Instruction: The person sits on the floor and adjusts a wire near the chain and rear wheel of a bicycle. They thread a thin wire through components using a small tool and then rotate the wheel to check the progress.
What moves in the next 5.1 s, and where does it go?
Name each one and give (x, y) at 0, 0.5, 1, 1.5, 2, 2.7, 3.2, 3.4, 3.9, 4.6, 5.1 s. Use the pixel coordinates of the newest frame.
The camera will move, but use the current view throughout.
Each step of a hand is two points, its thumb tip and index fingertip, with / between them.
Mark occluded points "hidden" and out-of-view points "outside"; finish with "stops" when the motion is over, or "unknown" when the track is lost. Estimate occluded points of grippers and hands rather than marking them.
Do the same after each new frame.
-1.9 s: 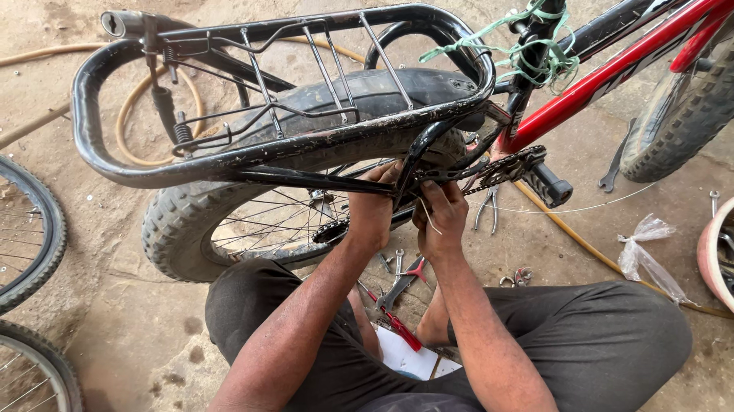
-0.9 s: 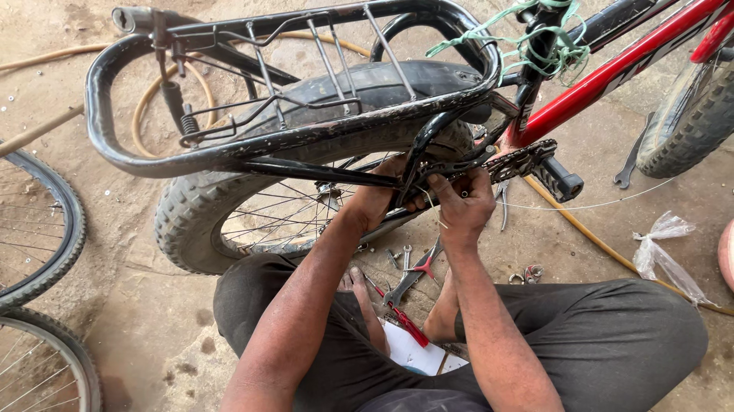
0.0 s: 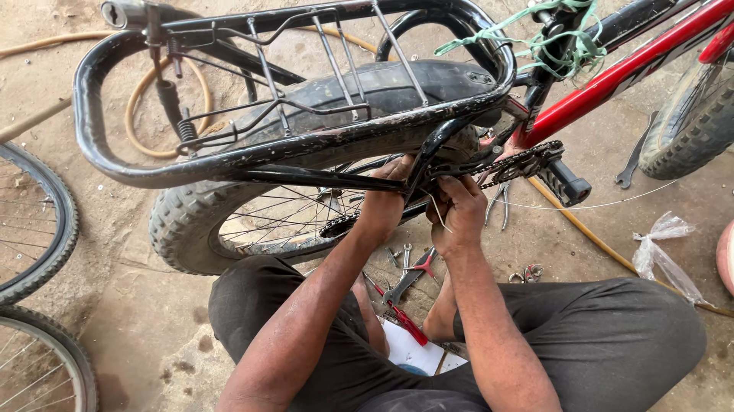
small metal bolt: hidden hidden hidden hidden (455, 232) (449, 226) (445, 218) (435, 196) hidden hidden hidden
left hand: (409, 159)/(424, 177) (420, 170)/(436, 174) (416, 165)/(433, 176) (419, 175)/(431, 172) (412, 168)/(423, 165) (413, 169)/(424, 167) (414, 168)/(424, 165) (417, 170)/(425, 166) (419, 173)/(429, 164) (424, 178)/(431, 164) (422, 172)/(429, 156)
right hand: (446, 180)/(448, 179) (443, 179)/(442, 178) (438, 177)/(444, 167) (451, 191)/(462, 179) (457, 242)/(455, 223) (463, 232)/(451, 219) (447, 223)/(448, 212) (438, 202)/(439, 192) (429, 186)/(432, 175) (435, 179)/(437, 174) (448, 203)/(446, 192)

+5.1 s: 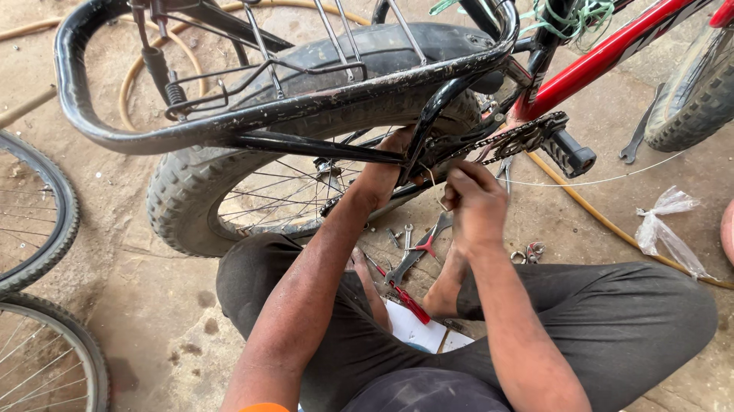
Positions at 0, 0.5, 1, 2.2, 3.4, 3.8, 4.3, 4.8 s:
small metal bolt: hidden (443, 204) (443, 204) (397, 236) (448, 201) hidden hidden hidden
left hand: (425, 147)/(431, 131) (423, 142)/(430, 128) (421, 138)/(431, 131) (415, 131)/(428, 118) (428, 136)/(439, 125) (434, 147)/(439, 137) stops
right hand: (452, 178)/(449, 167) (454, 224)/(445, 204) (450, 196)/(447, 190) (397, 239)/(397, 230) (452, 207)/(449, 199) (442, 162)/(452, 155) (433, 152)/(442, 148) (436, 151)/(442, 146)

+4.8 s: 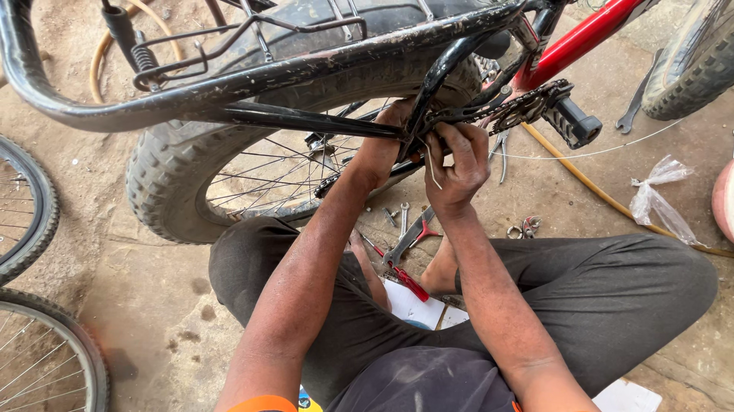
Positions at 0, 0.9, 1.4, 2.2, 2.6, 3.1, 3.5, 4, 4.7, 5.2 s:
thin pale wire: (431, 166) (435, 167) (436, 165) (437, 162) (440, 165) (437, 168) (437, 167) (440, 165) (445, 164) (441, 154)
left hand: (426, 125)/(431, 108) (422, 125)/(424, 110) (421, 128)/(423, 111) (422, 128)/(428, 115) (424, 126)/(434, 110) (423, 128)/(431, 115) (425, 130)/(433, 115) (425, 131)/(429, 115) (425, 132)/(431, 115) (413, 118)/(425, 121)
right hand: (432, 131)/(439, 125) (434, 133)/(444, 126) (433, 136)/(444, 126) (434, 135)/(442, 133) (436, 135)/(446, 133) (434, 134)/(445, 137) (436, 135)/(445, 136) (437, 132)/(446, 135) (435, 135)/(446, 136) (454, 140)/(458, 141)

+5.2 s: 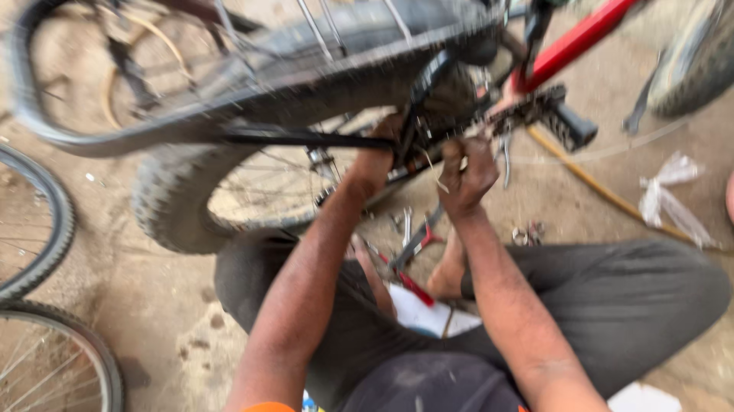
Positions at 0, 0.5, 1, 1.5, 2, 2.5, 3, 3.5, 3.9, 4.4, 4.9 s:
red Y-shaped hex wrench: (429, 237) (416, 239) (413, 228) (417, 206) (440, 194) (437, 174) (442, 171) (438, 170) (440, 171) (446, 168) (444, 167)
left hand: (407, 122)/(419, 124) (402, 119)/(408, 115) (398, 112)/(410, 110) (409, 112)/(418, 99) (410, 112)/(422, 113) (411, 111)/(423, 116) (411, 110)/(425, 113) (413, 116)/(427, 112) (396, 106)/(415, 122) (399, 116)/(410, 121) (406, 120)/(412, 121)
right hand: (447, 143)/(452, 144) (424, 231)/(421, 223) (415, 231)/(415, 224) (416, 200)/(426, 202) (439, 194)/(445, 191) (434, 164)/(441, 167) (441, 159)/(449, 155) (450, 179)/(441, 153) (445, 174)/(445, 169) (440, 177)/(447, 165) (434, 175)/(446, 163)

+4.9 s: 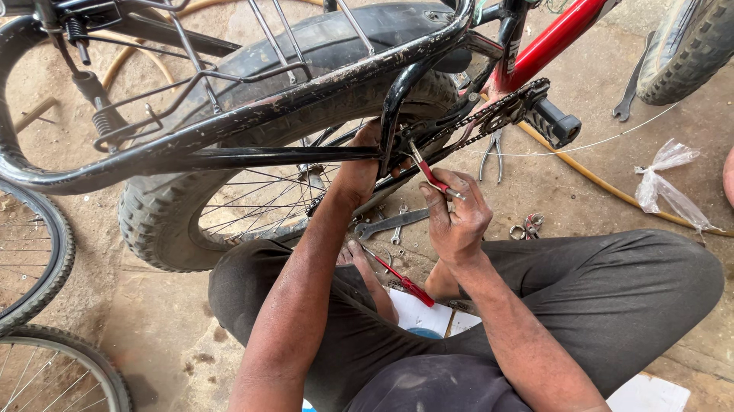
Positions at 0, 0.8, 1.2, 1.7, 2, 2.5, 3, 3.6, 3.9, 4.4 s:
red and black fat-tire bicycle: (398, 89) (398, 89) (398, 89) (398, 89) (398, 89) (398, 89) (398, 89) (390, 86) (383, 83) (381, 80)
red Y-shaped hex wrench: (432, 179) (426, 176) (428, 180) (425, 179) (421, 182) (429, 174) (420, 191) (399, 220) (380, 211) hidden
left hand: (393, 131)/(400, 131) (390, 132)/(401, 127) (389, 129)/(402, 129) (392, 132)/(403, 135) (393, 140)/(403, 141) (399, 138)/(405, 146) (381, 134)/(390, 154) (365, 142)/(365, 154) (359, 136)/(359, 147) (364, 130)/(361, 140)
right hand: (423, 186)/(434, 174) (437, 184)/(427, 167) (447, 184)/(424, 183) (416, 195)/(431, 168) (390, 195)/(423, 162) (421, 186)/(409, 166) (420, 194)/(423, 168) (397, 222)/(393, 210) (372, 211)/(382, 197) (314, 241)/(324, 225)

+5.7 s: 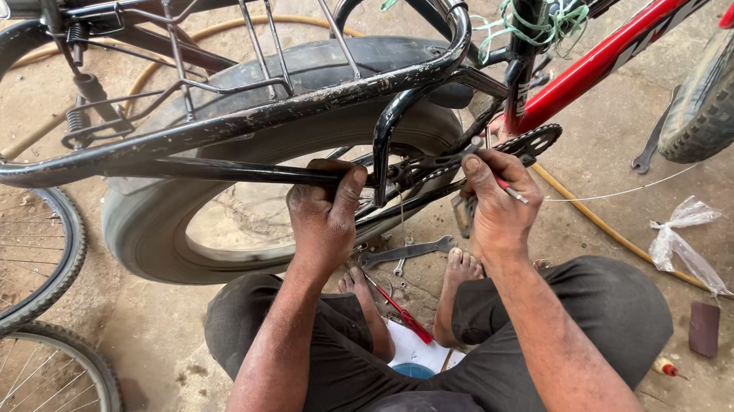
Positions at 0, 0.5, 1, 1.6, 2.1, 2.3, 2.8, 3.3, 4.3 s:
red and black fat-tire bicycle: (390, 120) (390, 122) (393, 120) (385, 129) (385, 129) (385, 129) (387, 138) (386, 135) (377, 154)
red Y-shaped hex wrench: (497, 181) (491, 176) (494, 179) (478, 173) (492, 172) (489, 167) (486, 169) (477, 174) (478, 181)
left hand: (363, 171)/(359, 178) (364, 173)/(361, 180) (338, 178)/(340, 185) (226, 299)/(237, 294) (206, 273)/(213, 265) (204, 270)/(212, 265) (167, 239)/(128, 223) (170, 284)/(154, 284) (81, 285)/(98, 264)
right hand: (470, 164)/(475, 156) (466, 148)/(464, 144) (476, 158)/(478, 156) (467, 143)/(458, 138) (463, 144)/(465, 136) (461, 139)/(459, 134) (465, 142)/(461, 138) (468, 144)/(465, 140) (467, 154)/(469, 147)

